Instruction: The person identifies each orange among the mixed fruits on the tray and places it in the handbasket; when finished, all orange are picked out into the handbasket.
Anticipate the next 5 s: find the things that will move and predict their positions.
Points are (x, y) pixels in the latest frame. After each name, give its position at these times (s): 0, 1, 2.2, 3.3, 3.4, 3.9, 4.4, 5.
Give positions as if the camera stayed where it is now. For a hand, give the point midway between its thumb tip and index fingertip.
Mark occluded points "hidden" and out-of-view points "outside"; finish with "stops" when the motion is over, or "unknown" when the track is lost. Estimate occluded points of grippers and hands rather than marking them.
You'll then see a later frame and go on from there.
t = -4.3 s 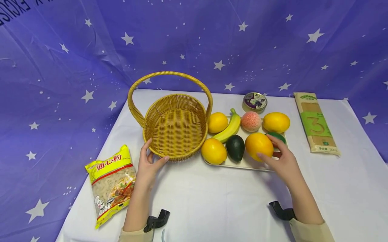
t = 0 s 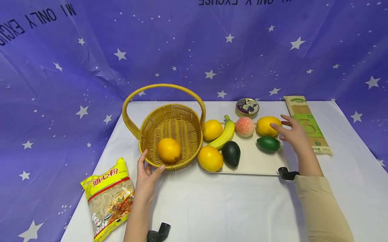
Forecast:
orange: (269, 126) (269, 126) (220, 129) (176, 131) (174, 130) (171, 126) (172, 128) (167, 130)
right hand: (277, 118) (272, 120) (223, 125) (177, 126) (176, 125) (172, 121) (173, 123) (171, 124)

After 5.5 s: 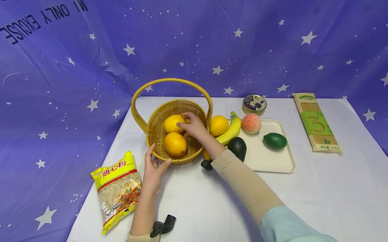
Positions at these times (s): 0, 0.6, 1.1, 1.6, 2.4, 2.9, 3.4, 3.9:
orange: (207, 155) (207, 155) (207, 155) (207, 155) (217, 154) (219, 143) (196, 134) (192, 135)
right hand: (178, 118) (181, 114) (204, 122) (220, 145) (214, 151) (218, 140) (195, 131) (190, 133)

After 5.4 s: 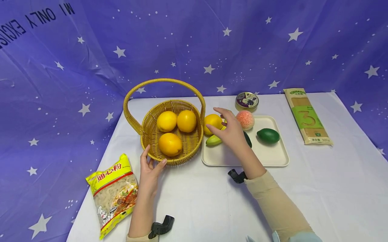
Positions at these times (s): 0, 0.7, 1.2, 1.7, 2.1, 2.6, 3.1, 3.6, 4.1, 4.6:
orange: (213, 124) (213, 124) (211, 124) (211, 124) (211, 123) (213, 120) (216, 118) (212, 123) (196, 131) (189, 134)
right hand: (209, 117) (211, 114) (208, 119) (208, 121) (209, 121) (211, 118) (215, 115) (211, 119) (195, 128) (188, 132)

